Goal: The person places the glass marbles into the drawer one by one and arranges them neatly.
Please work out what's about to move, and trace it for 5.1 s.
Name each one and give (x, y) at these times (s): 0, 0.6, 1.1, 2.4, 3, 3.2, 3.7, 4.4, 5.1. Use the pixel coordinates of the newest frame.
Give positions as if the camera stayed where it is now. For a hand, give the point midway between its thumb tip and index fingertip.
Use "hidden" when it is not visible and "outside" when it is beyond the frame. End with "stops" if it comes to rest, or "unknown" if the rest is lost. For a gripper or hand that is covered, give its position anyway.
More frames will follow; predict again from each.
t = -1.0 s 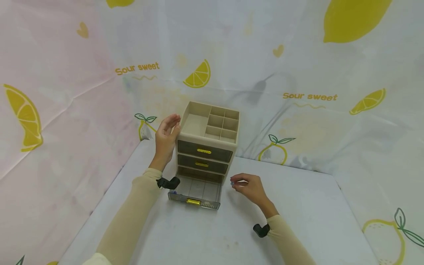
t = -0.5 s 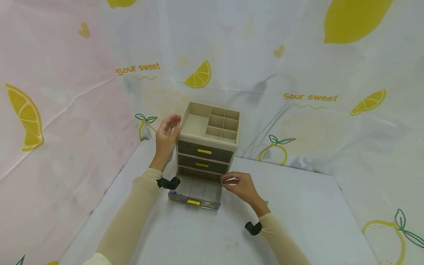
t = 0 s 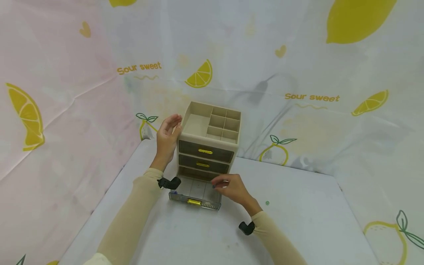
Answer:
purplish glass marble: (214, 186) (207, 195) hidden hidden hidden hidden hidden hidden hidden
right hand: (210, 187) (202, 197) (201, 199) (199, 200) (199, 200) (198, 200) (203, 197) (234, 189) (256, 191)

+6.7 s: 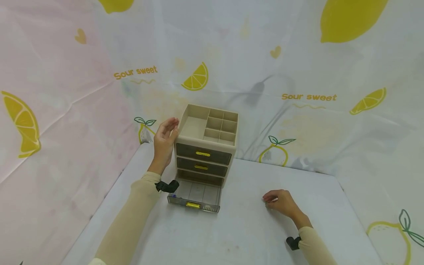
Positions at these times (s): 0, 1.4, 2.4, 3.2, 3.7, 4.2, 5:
green glass marble: (266, 204) (261, 199) (242, 184) (219, 183) (209, 190) hidden hidden
right hand: (262, 203) (258, 200) (239, 186) (215, 184) (206, 192) (202, 201) (205, 204)

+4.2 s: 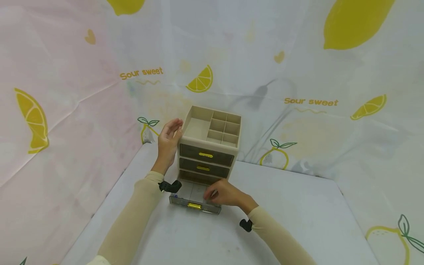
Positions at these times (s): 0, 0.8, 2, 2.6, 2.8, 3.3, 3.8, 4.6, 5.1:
right hand: (204, 201) (206, 205) (198, 197) (193, 193) (187, 207) (181, 219) (183, 209) (185, 205) (186, 201)

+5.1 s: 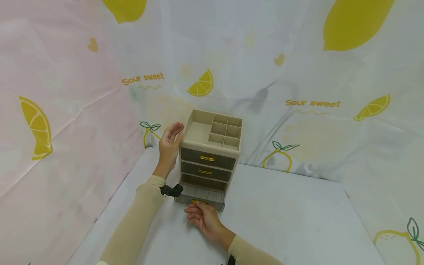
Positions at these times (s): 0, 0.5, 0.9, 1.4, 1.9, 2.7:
clear drawer with gold handle: (201, 197) (203, 194) (203, 192) (203, 188) (204, 185) (204, 182)
right hand: (188, 205) (189, 200) (191, 196) (192, 191) (193, 187) (194, 183)

